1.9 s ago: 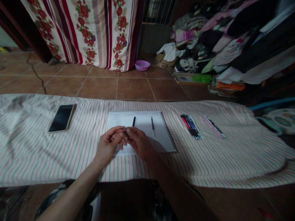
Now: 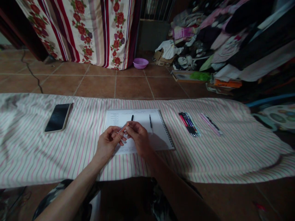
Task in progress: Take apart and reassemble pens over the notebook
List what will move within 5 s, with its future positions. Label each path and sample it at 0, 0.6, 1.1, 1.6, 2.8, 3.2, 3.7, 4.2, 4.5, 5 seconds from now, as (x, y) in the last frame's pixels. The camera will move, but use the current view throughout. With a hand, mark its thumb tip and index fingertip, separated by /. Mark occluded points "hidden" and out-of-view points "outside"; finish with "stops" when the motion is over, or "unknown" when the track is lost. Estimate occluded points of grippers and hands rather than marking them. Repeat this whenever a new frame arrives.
orange pen grip section: (124, 128) (121, 127) (122, 127) (121, 129) (121, 129) (121, 129) (119, 130) (118, 131) (115, 138) (112, 141)
left hand: (126, 132)/(122, 131) (125, 131)/(124, 132) (123, 130)/(122, 127) (121, 129)/(121, 126) (122, 131)/(123, 127) (121, 134)/(121, 126) (119, 133)/(117, 130) (117, 130)/(114, 131) (114, 135)/(111, 137) (111, 138)/(109, 138)
right hand: (126, 127)/(127, 124) (126, 127)/(126, 125) (124, 129)/(123, 129) (124, 129)/(122, 130) (123, 130)/(121, 130) (124, 131)/(122, 128) (123, 129)/(123, 128) (123, 133)/(122, 132) (117, 142)/(116, 139) (111, 145)/(111, 141)

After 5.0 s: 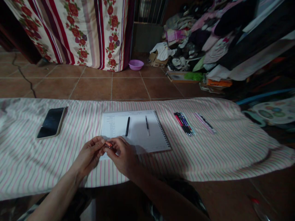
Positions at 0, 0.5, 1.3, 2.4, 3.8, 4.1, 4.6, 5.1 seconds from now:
orange pen grip section: (108, 144) (118, 135) (121, 132) (118, 135) hidden (118, 135) stops
left hand: (107, 141)/(105, 141) (116, 143)/(116, 141) (120, 139)/(119, 137) (111, 135)/(111, 134) (112, 137)/(112, 137) (115, 139)/(116, 137) (117, 140)/(118, 136) (116, 135)/(115, 131)
right hand: (107, 149)/(107, 144) (117, 136)/(114, 134) (123, 129)/(121, 129) (121, 135)/(117, 133) (119, 138)/(113, 137) (121, 134)/(116, 131) (121, 135)/(117, 132) (120, 139)/(121, 138)

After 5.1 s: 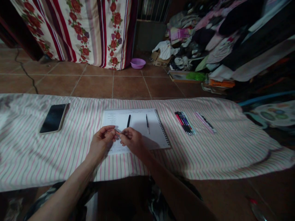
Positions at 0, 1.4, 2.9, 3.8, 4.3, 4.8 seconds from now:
black pen barrel: (129, 121) (129, 121) (129, 121) (131, 119) (121, 116) (114, 118)
thin pen ink refill: (147, 123) (147, 123) (145, 117) (143, 117) (137, 118) (125, 126)
left hand: (117, 132)/(116, 128) (119, 134)/(119, 129) (125, 132)/(123, 129) (128, 124)/(126, 125) (121, 117)/(120, 119) (112, 118)/(112, 118)
right hand: (121, 136)/(122, 135) (145, 126)/(149, 126) (143, 123)/(143, 122) (141, 123)/(141, 121) (137, 125)/(136, 122) (128, 134)/(126, 130)

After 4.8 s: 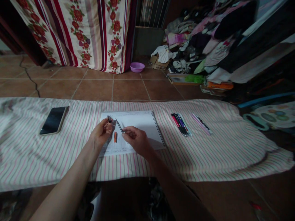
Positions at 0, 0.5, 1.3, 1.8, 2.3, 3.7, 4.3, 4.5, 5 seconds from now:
black pen barrel: (110, 119) (106, 118) (102, 118) (102, 120) (104, 119) (106, 121) (105, 120) (108, 121) (113, 125)
thin pen ink refill: (120, 126) (116, 129) (120, 125) (114, 130) (114, 130) (116, 130) (115, 129) (117, 130) (120, 131)
left hand: (109, 120)/(109, 119) (104, 120)/(106, 117) (105, 121)/(104, 120) (103, 122)/(104, 119) (104, 121)/(105, 120) (106, 123)/(107, 122) (105, 122)/(106, 121) (108, 123)/(108, 122) (113, 126)/(113, 127)
right hand: (124, 135)/(122, 131) (120, 138)/(118, 135) (123, 134)/(122, 131) (119, 138)/(116, 135) (119, 138)/(116, 135) (120, 135)/(119, 134) (119, 136)/(120, 132) (119, 135)/(119, 132) (119, 133)/(120, 129)

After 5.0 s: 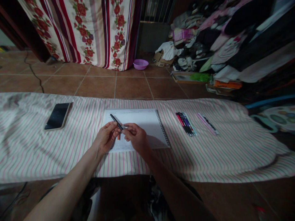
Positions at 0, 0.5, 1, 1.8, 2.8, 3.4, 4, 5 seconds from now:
black pen barrel: (117, 122) (119, 123) (119, 121) (116, 121) (109, 124) (114, 121) (116, 128) (103, 129)
left hand: (117, 123)/(117, 124) (118, 125)/(118, 125) (121, 123)/(120, 125) (119, 123)/(118, 125) (112, 126)/(109, 127) (103, 124)/(102, 124) (113, 135)/(117, 128) (105, 132)/(107, 128)
right hand: (123, 131)/(124, 127) (122, 131)/(123, 122) (123, 131)/(123, 125) (122, 131)/(123, 135) (120, 126)/(119, 126) (125, 122)/(125, 123) (119, 125)/(118, 128) (117, 131)/(118, 128)

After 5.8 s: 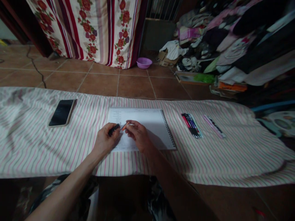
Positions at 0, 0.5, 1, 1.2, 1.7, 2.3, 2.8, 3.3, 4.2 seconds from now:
black pen barrel: (114, 129) (115, 129) (114, 129) (114, 128) (113, 127) (116, 127) (119, 127) (120, 128) (123, 128)
orange pen grip section: (124, 126) (126, 125) (125, 125) (125, 125) (124, 126) (132, 121) (134, 122) (135, 123) (133, 124)
left hand: (119, 130)/(120, 130) (121, 130)/(120, 131) (121, 128)/(120, 129) (120, 128)/(119, 129) (119, 127)/(118, 127) (119, 127)/(119, 127) (124, 128)/(123, 126) (125, 127)/(125, 126) (125, 129)/(127, 125)
right hand: (127, 124)/(127, 122) (128, 124)/(129, 121) (127, 126)/(129, 122) (127, 126)/(129, 122) (125, 129)/(126, 126) (132, 121)/(131, 119) (135, 120)/(136, 119) stops

